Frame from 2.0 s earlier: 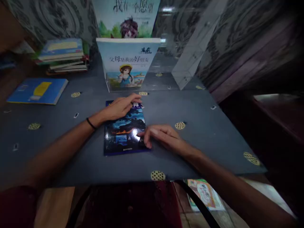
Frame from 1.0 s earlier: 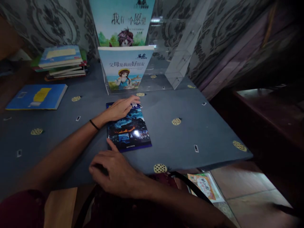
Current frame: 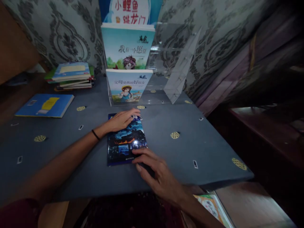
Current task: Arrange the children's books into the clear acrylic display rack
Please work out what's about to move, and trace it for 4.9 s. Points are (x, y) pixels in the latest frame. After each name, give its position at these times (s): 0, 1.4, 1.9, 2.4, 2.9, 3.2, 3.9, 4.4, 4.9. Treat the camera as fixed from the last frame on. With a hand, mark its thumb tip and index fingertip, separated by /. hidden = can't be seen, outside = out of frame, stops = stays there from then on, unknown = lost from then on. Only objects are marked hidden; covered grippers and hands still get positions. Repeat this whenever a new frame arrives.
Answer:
dark blue military book: (126, 137) (125, 129) (125, 123) (124, 121) (125, 118) (130, 93) (129, 63) (128, 77) (127, 86)
left hand: (133, 119)/(141, 113) (117, 121)/(118, 114) unknown
right hand: (137, 166)/(131, 165) (130, 122)/(131, 112) (132, 122)/(132, 113) (133, 118)/(135, 109) (140, 105)/(132, 113) (146, 81)/(135, 87) (145, 63)/(139, 60) (142, 76)/(137, 73) (142, 83)/(144, 87)

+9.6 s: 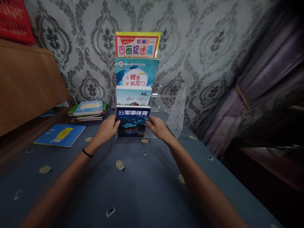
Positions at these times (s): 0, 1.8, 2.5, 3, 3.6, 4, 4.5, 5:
light blue book with yellow heart: (61, 135) (62, 135) (117, 173) (130, 181) (132, 184) (135, 184) (131, 184) (134, 184)
left hand: (118, 121)/(117, 123) (68, 128)/(59, 127) (101, 161)/(103, 154) (114, 158)/(118, 152) (117, 159)/(119, 158) (130, 174)/(132, 158) (116, 165)/(118, 152) (127, 222)/(137, 178)
right hand: (147, 121)/(144, 123) (115, 157)/(113, 156) (104, 167)/(101, 162) (116, 174)/(112, 151) (134, 177)/(132, 158) (136, 175)/(134, 158) (136, 175)/(133, 159) (138, 176)/(134, 161)

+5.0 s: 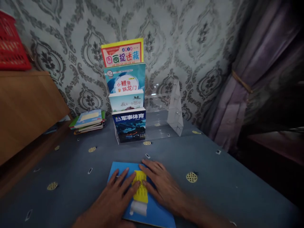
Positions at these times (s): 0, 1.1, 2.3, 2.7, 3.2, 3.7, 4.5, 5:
light blue book with yellow heart: (139, 191) (140, 180) (138, 189) (138, 188) (140, 188) (139, 189) stops
right hand: (143, 181)/(137, 167) (169, 158)/(154, 161) (136, 172)/(133, 171) (114, 184)/(117, 163) (132, 167)/(133, 154) (133, 166)/(133, 154) (143, 182)/(140, 163) (154, 218)/(146, 191)

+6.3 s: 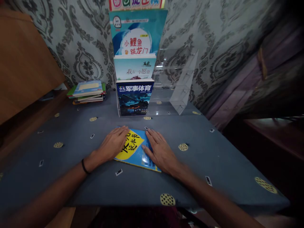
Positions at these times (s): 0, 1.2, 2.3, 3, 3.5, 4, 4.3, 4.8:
light blue book with yellow heart: (138, 149) (128, 164) (128, 148) (126, 140) (132, 135) (134, 137) (130, 140) (132, 142)
left hand: (126, 136)/(130, 131) (104, 159)/(107, 152) (125, 136)/(129, 130) (119, 129)/(121, 129) (118, 130)/(121, 127) (119, 129)/(123, 127) (119, 127)/(123, 128) (128, 131)/(134, 127)
right hand: (142, 145)/(144, 132) (139, 164)/(137, 149) (128, 145)/(127, 132) unknown

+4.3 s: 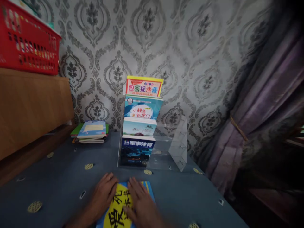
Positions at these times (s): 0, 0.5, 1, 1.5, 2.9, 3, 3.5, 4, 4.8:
light blue book with yellow heart: (126, 206) (128, 211) (128, 210) outside outside outside outside outside (129, 220)
left hand: (115, 183)/(119, 184) (125, 192)/(132, 185) (105, 214)/(110, 191) (98, 203)/(103, 195) (104, 209)/(110, 199) (104, 209)/(110, 199) outside outside/(100, 204) (114, 206)/(116, 188)
right hand: (124, 206)/(125, 182) (135, 194)/(134, 180) (135, 196)/(133, 179) (144, 218)/outside outside/(124, 197) outside/(126, 206) outside/(127, 220) outside/(130, 215) (143, 208)/(137, 187)

